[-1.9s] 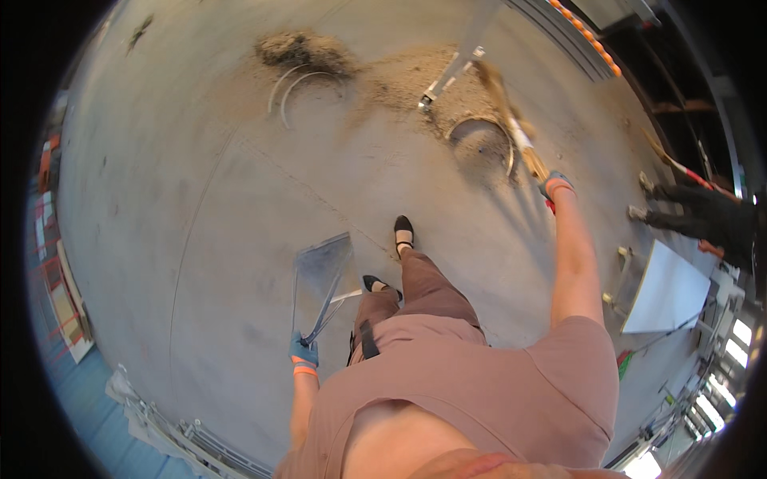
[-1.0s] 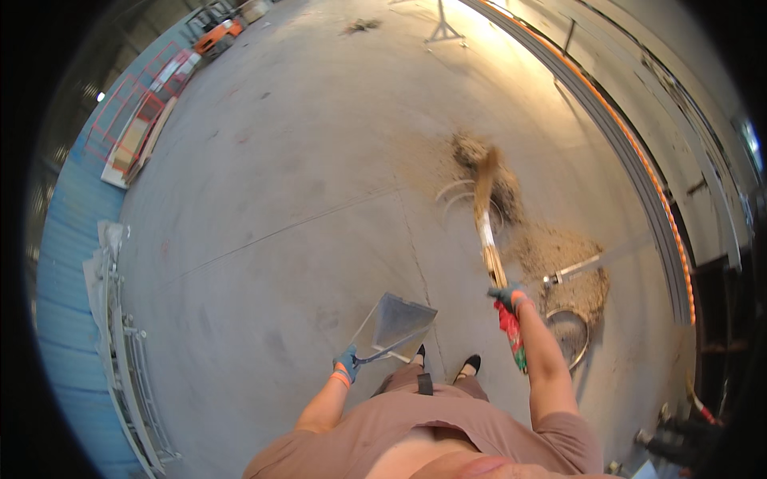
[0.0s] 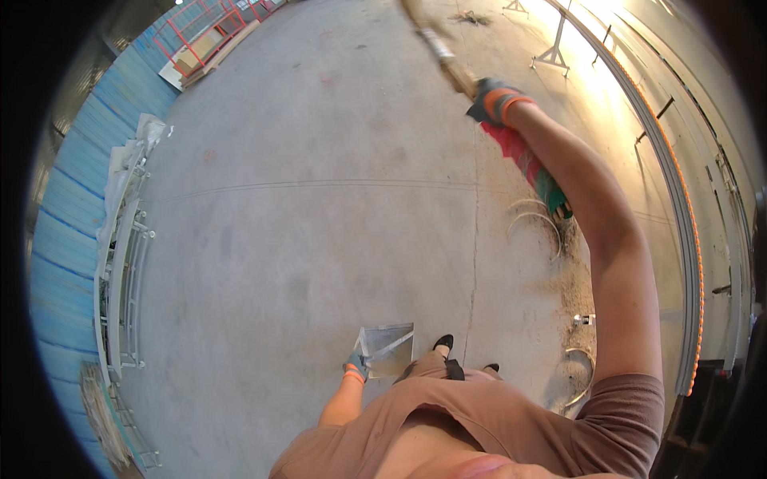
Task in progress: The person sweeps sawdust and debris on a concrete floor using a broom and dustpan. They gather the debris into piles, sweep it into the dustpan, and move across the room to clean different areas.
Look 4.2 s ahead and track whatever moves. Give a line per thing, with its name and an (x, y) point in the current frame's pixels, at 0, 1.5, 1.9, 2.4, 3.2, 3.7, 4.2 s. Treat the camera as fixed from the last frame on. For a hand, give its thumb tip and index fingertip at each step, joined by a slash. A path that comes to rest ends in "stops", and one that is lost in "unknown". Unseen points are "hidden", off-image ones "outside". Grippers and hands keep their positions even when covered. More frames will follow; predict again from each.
straw broom with red and green wrapped handle: (441, 50) outside outside outside outside outside outside
long-handled metal dustpan: (387, 348) (505, 382) (516, 432) outside outside outside outside
left hand: (360, 345)/(361, 348) (492, 362)/(487, 362) (524, 410)/(520, 411) (530, 474)/(526, 473) outside outside outside
right hand: (474, 112)/(480, 103) outside outside outside outside outside outside

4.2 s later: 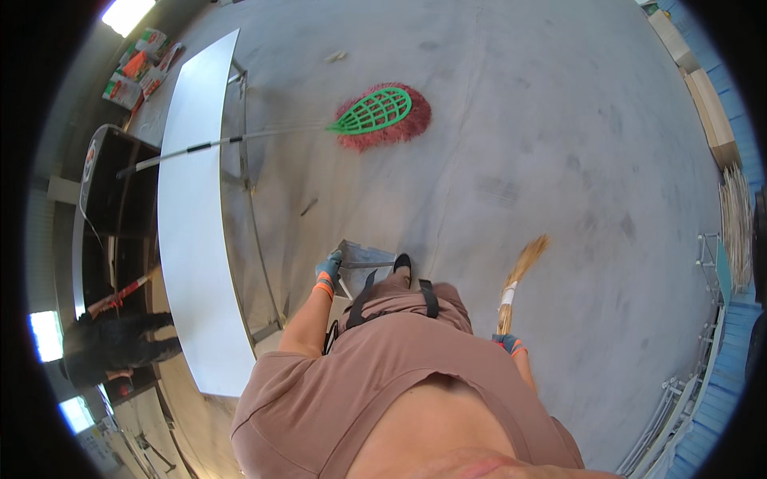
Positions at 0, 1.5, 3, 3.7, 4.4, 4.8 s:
straw broom with red and green wrapped handle: (509, 293) (476, 23) outside outside outside outside
long-handled metal dustpan: (363, 260) (399, 5) outside outside (191, 12) (174, 13)
left hand: (338, 253)/(338, 258) outside/(370, 2) outside (224, 4)/(226, 3) (185, 16)/(186, 17) (167, 17)/(167, 18)
right hand: (492, 335)/(496, 340) (496, 37)/(498, 36) outside outside outside outside

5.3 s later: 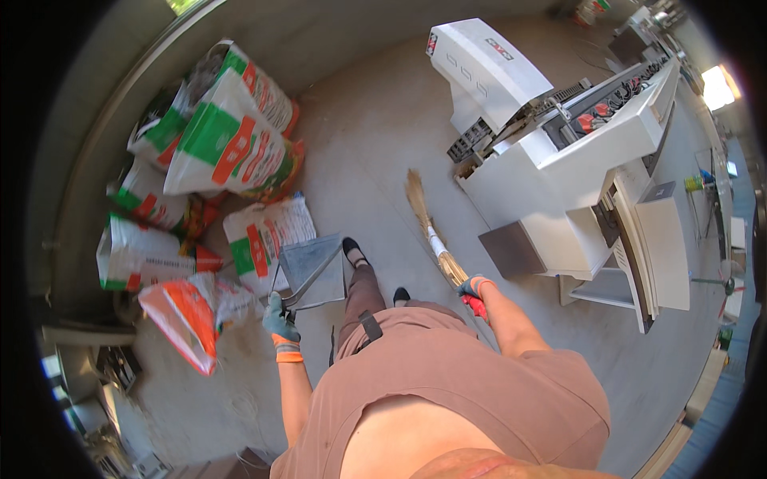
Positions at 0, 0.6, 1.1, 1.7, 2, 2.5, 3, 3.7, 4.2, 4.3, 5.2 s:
straw broom with red and green wrapped handle: (436, 243) (416, 186) (400, 107) (404, 90) (410, 77) (447, 38) outside outside (474, 3) (481, 20) outside
long-handled metal dustpan: (312, 272) (315, 101) (336, 36) (371, 8) (400, 5) (430, 5) outside outside (420, 3) (417, 5) (388, 7)
left hand: (272, 294)/(276, 301) (274, 94)/(277, 99) (296, 29)/(298, 32) outside outside outside outside outside outside outside outside
right hand: (456, 292)/(460, 296) (407, 220)/(409, 226) (398, 108)/(398, 112) (388, 84)/(388, 85) (395, 70)/(394, 71) (411, 36)/(412, 43) outside outside (435, 12)/(463, 11) (441, 22)/(470, 27) outside/(410, 0)

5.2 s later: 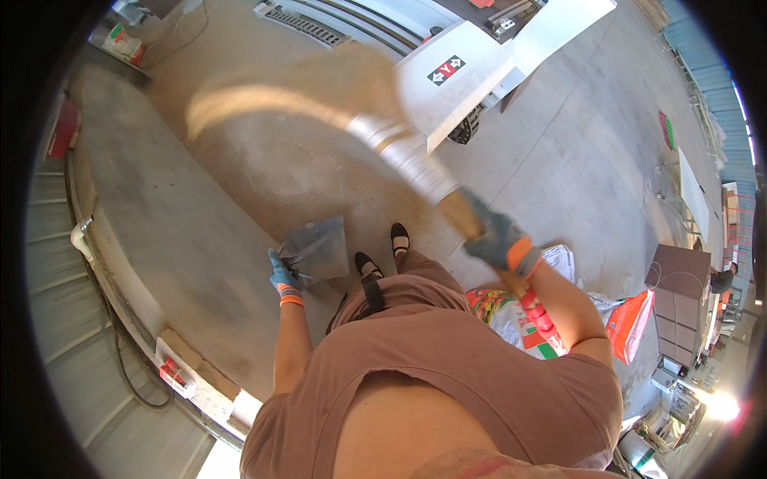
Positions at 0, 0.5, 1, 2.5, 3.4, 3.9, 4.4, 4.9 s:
straw broom with red and green wrapped handle: (413, 164) (474, 168) (411, 239) (561, 189) (500, 170) (453, 200) (505, 235) (468, 211)
long-handled metal dustpan: (316, 250) (321, 244) (335, 249) (436, 233) (476, 237) (477, 277) (488, 276) (489, 274)
left hand: (270, 250)/(284, 260) (274, 246)/(287, 260) (283, 249)/(293, 262) (391, 267)/(399, 277) (471, 312)/(480, 314) (497, 333)/(505, 328) (558, 360)/(555, 355) (566, 336)/(560, 337)
right hand: (471, 244)/(467, 191) (498, 243)/(503, 197) (461, 316)/(452, 263) (578, 230)/(572, 220) (504, 191)/(506, 192) (487, 206)/(483, 207) (527, 217)/(527, 219) (482, 187)/(481, 189)

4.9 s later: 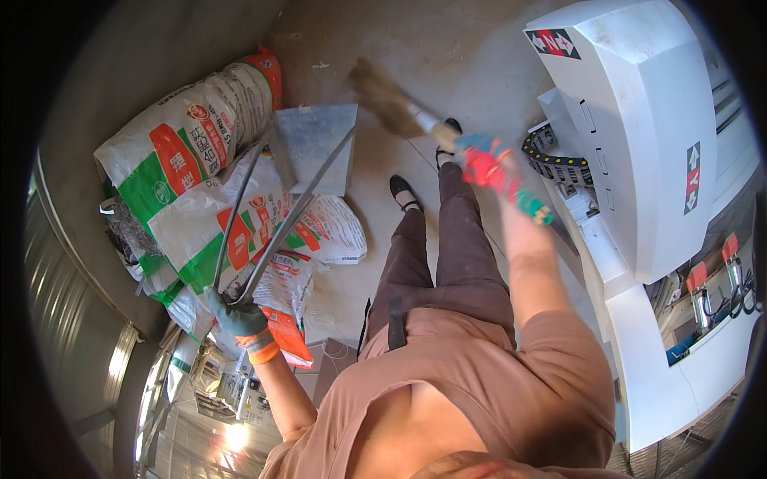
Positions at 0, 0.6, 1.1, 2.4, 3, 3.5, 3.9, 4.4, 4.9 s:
straw broom with red and green wrapped handle: (429, 123) (444, 54) (303, 109) outside outside outside outside hidden outside
long-handled metal dustpan: (314, 150) (316, 144) (303, 169) (323, 61) (320, 62) outside outside outside hidden
left hand: (210, 297)/(212, 283) (224, 286)/(240, 291) (257, 257)/(271, 268) (240, 187)/(256, 191) (227, 156)/(244, 168) (193, 86)/(204, 95) (196, 17)/(200, 30) outside unknown
right hand: (467, 155)/(464, 152) (442, 114)/(448, 99) (348, 138)/(345, 133) outside outside outside outside unknown

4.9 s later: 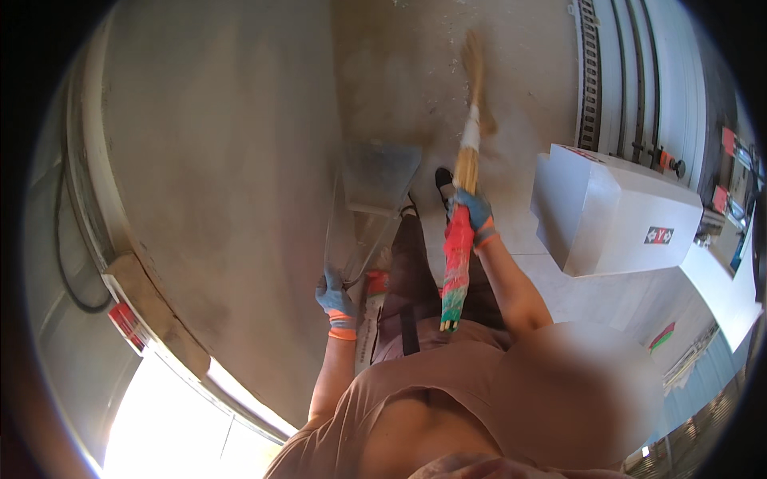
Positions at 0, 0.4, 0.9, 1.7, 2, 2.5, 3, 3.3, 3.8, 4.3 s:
straw broom with red and green wrapped handle: (471, 134) (463, 189) (405, 32) (421, 71) (423, 31) (513, 119) (540, 131) (551, 73) outside outside
long-handled metal dustpan: (379, 177) (373, 163) (375, 165) (381, 145) (386, 130) (395, 47) (419, 5) (424, 0) (420, 6) outside
left hand: (328, 267)/(337, 271) (307, 241)/(315, 249) (304, 236)/(311, 247) (299, 222)/(309, 235) (288, 193)/(297, 211) (286, 85)/(291, 106) outside/(303, 15) outside outside outside
right hand: (457, 193)/(459, 181) (454, 187)/(450, 187) (400, 65)/(396, 68) (418, 98)/(419, 98) (429, 83)/(433, 70) (482, 124)/(483, 124) (545, 110)/(541, 103) (536, 52)/(531, 51) outside (488, 18)/(502, 27)

